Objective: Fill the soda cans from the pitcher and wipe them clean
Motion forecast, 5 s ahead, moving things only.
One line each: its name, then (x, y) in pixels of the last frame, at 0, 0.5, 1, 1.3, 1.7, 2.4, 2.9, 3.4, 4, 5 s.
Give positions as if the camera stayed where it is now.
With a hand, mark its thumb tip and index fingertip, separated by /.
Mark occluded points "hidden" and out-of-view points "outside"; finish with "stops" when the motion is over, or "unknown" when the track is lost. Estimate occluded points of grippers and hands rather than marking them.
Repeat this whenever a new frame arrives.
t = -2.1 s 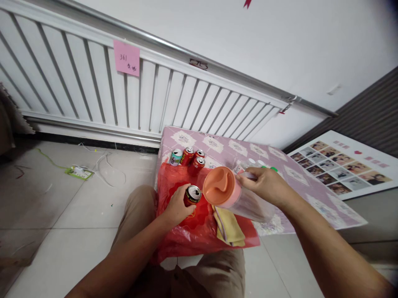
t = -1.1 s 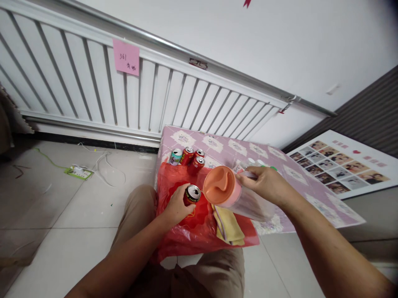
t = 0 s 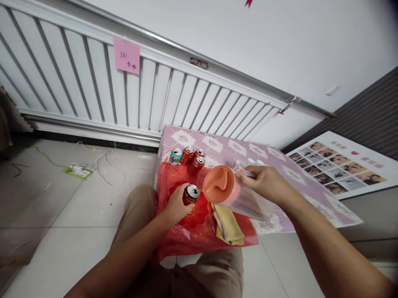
clear pitcher with orange lid: (236, 194) (236, 193) (235, 193) (231, 193) (229, 193) (229, 170) (226, 172) stops
yellow cloth: (228, 225) (228, 225) (228, 225) (228, 225) (228, 225) (228, 225) (228, 225) (225, 216) (236, 218) (211, 190)
right hand: (236, 175)/(249, 183) (235, 175)/(247, 183) (235, 175)/(244, 183) (234, 176)/(246, 183) (240, 176)/(253, 185) (252, 171)/(246, 181) (247, 181)/(239, 182) (219, 218)/(221, 206) (235, 215)/(233, 203) (208, 195)/(195, 187)

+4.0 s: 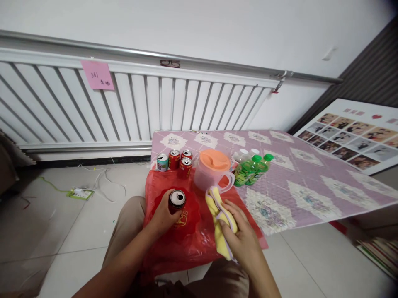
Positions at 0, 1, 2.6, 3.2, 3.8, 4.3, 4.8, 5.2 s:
yellow cloth: (222, 222) (191, 193) (186, 214) (186, 222) (184, 225) (184, 225) (185, 224) (182, 228)
right hand: (221, 219)/(219, 204) (189, 199)/(177, 192) (187, 204)/(193, 191) (187, 216)/(192, 199) (186, 220)/(188, 202) (185, 221)/(187, 202) (187, 220)/(188, 202) (184, 223)/(184, 204)

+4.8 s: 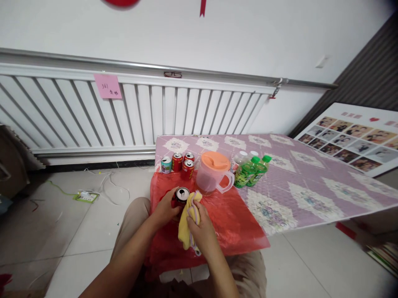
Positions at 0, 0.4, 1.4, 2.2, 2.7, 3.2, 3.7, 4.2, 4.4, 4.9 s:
yellow cloth: (188, 220) (186, 223) (189, 222) (195, 225) (189, 212) (197, 234) (196, 233) (196, 224) (201, 219) (194, 230)
left hand: (180, 207)/(180, 188) (184, 205)/(177, 189) (181, 207)/(181, 188) (182, 206)/(179, 188) (184, 207)/(181, 186) (181, 208)/(180, 184) (186, 202)/(182, 183) (186, 205)/(181, 185) (188, 209)/(182, 188) (188, 210)/(183, 186)
right hand: (190, 216)/(192, 200) (188, 219)/(187, 202) (191, 218)/(191, 202) (198, 217)/(199, 204) (191, 212)/(193, 194) (200, 214)/(196, 203) (200, 214)/(199, 203) (201, 215)/(205, 203) (204, 215)/(208, 201) (196, 217)/(199, 204)

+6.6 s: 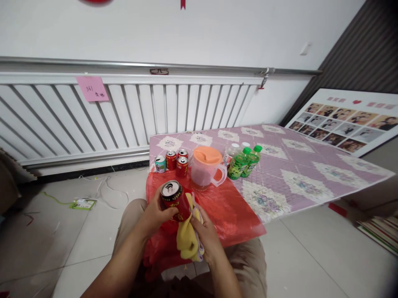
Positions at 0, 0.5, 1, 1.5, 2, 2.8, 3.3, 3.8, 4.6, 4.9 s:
yellow cloth: (188, 232) (189, 230) (199, 216) (186, 217) (184, 245) (190, 222) (186, 215) (185, 238) (186, 227) (197, 216)
left hand: (179, 208)/(174, 185) (182, 205)/(176, 182) (181, 204)/(171, 185) (180, 207)/(172, 186) (174, 215)/(174, 187) (181, 208)/(171, 184) (181, 209)/(172, 187) (175, 215)/(173, 187) (180, 207)/(171, 185) (179, 207)/(170, 187)
right hand: (189, 214)/(191, 200) (191, 212)/(194, 201) (201, 210)/(208, 196) (188, 216)/(190, 195) (184, 217)/(181, 204) (194, 211)/(199, 200) (188, 217)/(191, 197) (185, 216)/(185, 201) (191, 213)/(194, 200) (200, 212)/(206, 197)

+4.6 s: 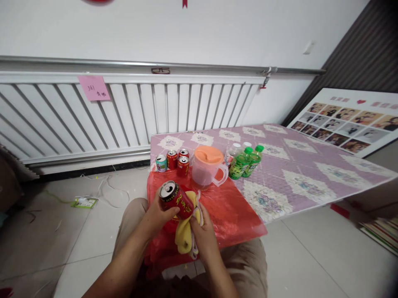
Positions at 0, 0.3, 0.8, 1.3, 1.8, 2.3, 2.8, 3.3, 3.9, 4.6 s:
red soda can with black rim: (176, 199) (174, 198) (174, 202) (176, 214) (176, 206) (176, 201) (172, 199) (178, 208) (177, 209) (187, 208)
yellow cloth: (187, 227) (198, 215) (188, 218) (195, 226) (188, 247) (193, 237) (191, 230) (192, 222) (206, 220) (221, 208)
left hand: (181, 206)/(172, 185) (180, 207)/(171, 187) (177, 214)/(173, 189) (175, 228)/(178, 197) (175, 221)/(174, 190) (175, 212)/(171, 185) (180, 206)/(169, 184) (179, 221)/(179, 194) (180, 222)/(178, 192) (192, 218)/(188, 192)
right hand: (192, 213)/(195, 200) (201, 212)/(207, 196) (192, 217)/(192, 197) (197, 218)/(194, 199) (185, 222)/(181, 206) (192, 217)/(190, 202) (193, 215)/(195, 202) (194, 219)/(192, 197) (208, 218)/(204, 198) (206, 216)/(207, 196)

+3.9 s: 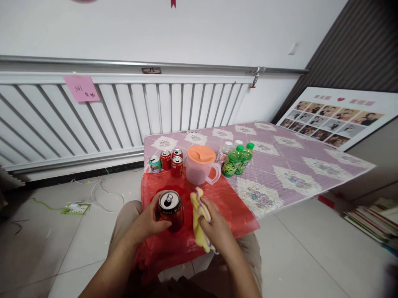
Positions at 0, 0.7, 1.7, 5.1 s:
red soda can with black rim: (170, 210) (181, 208) (258, 178) (253, 173)
yellow cloth: (200, 219) (215, 206) (220, 213) (220, 213)
left hand: (173, 223)/(172, 193) (185, 219)/(181, 192) (195, 205)/(192, 197) (212, 205)/(210, 199)
right hand: (202, 217)/(198, 198) (200, 215)/(200, 195) (251, 181)/(259, 177) (249, 181)/(259, 176)

